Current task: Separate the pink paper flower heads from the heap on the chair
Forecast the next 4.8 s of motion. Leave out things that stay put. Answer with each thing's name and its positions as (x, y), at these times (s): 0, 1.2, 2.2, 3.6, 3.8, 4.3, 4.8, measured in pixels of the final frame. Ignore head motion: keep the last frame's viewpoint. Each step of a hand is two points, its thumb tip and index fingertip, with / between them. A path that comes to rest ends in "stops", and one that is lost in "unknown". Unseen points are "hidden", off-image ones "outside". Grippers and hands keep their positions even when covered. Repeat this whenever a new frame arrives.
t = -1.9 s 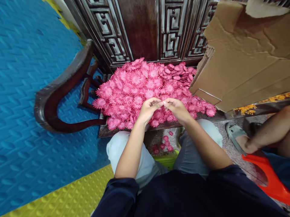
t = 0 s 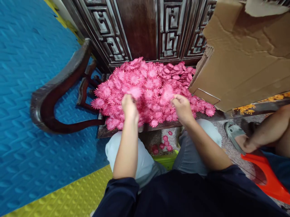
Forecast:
stack of pink paper flower heads: (135, 93) (163, 102) (161, 104) (160, 101) (136, 96) (147, 97) (163, 101)
left hand: (130, 91)/(131, 97) (164, 102)/(163, 100) (152, 104)/(159, 106) (156, 99)/(154, 101) (136, 91)/(138, 97) (146, 95)/(145, 95) (160, 102)/(160, 103)
right hand: (171, 98)/(172, 102) (167, 101)/(168, 104) (166, 103)/(167, 105) (169, 103)/(169, 105) (176, 98)/(177, 99) (169, 99)/(170, 101) (165, 103)/(167, 104)

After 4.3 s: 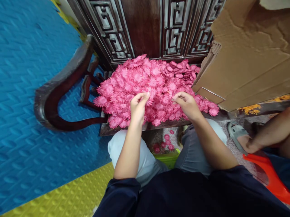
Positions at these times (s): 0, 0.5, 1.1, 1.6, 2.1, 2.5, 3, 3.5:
stack of pink paper flower heads: (150, 95) (166, 100) (167, 98) (143, 89) (149, 93) (161, 97) (166, 94) hidden
left hand: (149, 93)/(148, 94) (164, 101)/(163, 102) (166, 101)/(164, 105) (142, 91)/(141, 95) (148, 94)/(147, 94) (156, 96)/(157, 96) (161, 94)/(161, 91) (152, 98)/(151, 95)
right hand: (173, 98)/(174, 99) (169, 102)/(171, 103) (170, 102)/(171, 104) (179, 96)/(179, 97) (173, 89)/(171, 87) (168, 92)/(165, 93) (168, 98)/(171, 96) (164, 78)/(169, 78)

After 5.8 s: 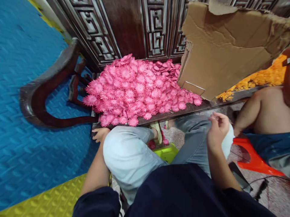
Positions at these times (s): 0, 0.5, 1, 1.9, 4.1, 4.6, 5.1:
right hand: (214, 118)/(216, 115) (201, 116)/(200, 114) (181, 107)/(184, 103) (189, 101)/(192, 98) (166, 76)/(166, 76) unknown

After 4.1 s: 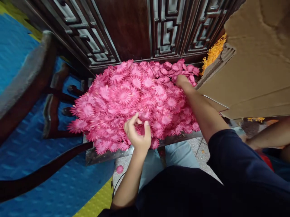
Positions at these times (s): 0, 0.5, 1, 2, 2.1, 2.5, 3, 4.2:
stack of pink paper flower heads: hidden hidden (161, 154) (147, 162) (153, 166) (154, 165) (162, 168) (167, 167)
left hand: (146, 122)/(138, 113) (153, 141)/(153, 136) (159, 154)/(160, 153) (151, 158)/(152, 157) (157, 160)/(157, 156) (156, 169)/(155, 159) (170, 179)/(163, 172) (162, 166)/(162, 167)

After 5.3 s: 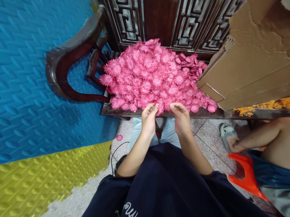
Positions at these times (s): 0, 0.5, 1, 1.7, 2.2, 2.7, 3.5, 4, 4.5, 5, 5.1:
left hand: (160, 105)/(157, 107) (157, 103)/(155, 105) (155, 101)/(154, 105) (155, 101)/(153, 104) (162, 106)/(159, 108) (158, 104)/(157, 109) (161, 107)/(162, 107) (163, 106)/(163, 109) (155, 103)/(155, 106) (157, 112)/(157, 115) (156, 113)/(156, 115)
right hand: (170, 106)/(171, 106) (173, 80)/(175, 74) (164, 99)/(163, 100) (161, 97)/(160, 93) (162, 108)/(161, 108) (168, 104)/(168, 104) (164, 107)/(164, 106) (165, 108)/(165, 108) (170, 104)/(170, 107) (175, 80)/(174, 80) (176, 65)/(173, 66)

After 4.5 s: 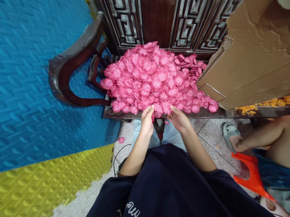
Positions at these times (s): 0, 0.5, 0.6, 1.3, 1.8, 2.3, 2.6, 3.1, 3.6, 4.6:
stack of pink paper flower heads: (157, 111) (159, 115) (159, 115) (159, 116) (158, 114) (156, 112) (154, 107) (152, 103) (161, 117) (152, 111)
left hand: (155, 105)/(156, 108) (158, 114)/(158, 117) (157, 114)/(157, 117) (157, 117)/(157, 119) (157, 115)/(157, 117) (153, 112)/(152, 115) (150, 106)/(150, 108) (149, 103)/(151, 106) (161, 112)/(162, 117) (153, 108)/(148, 99)
right hand: (171, 106)/(171, 108) (175, 81)/(173, 82) (175, 67)/(173, 67) (169, 122)/(172, 121) (167, 124)/(167, 121) (168, 122)/(166, 122) (171, 86)/(169, 84) (160, 100)/(157, 98) (162, 116)/(162, 114) (153, 112)/(151, 108)

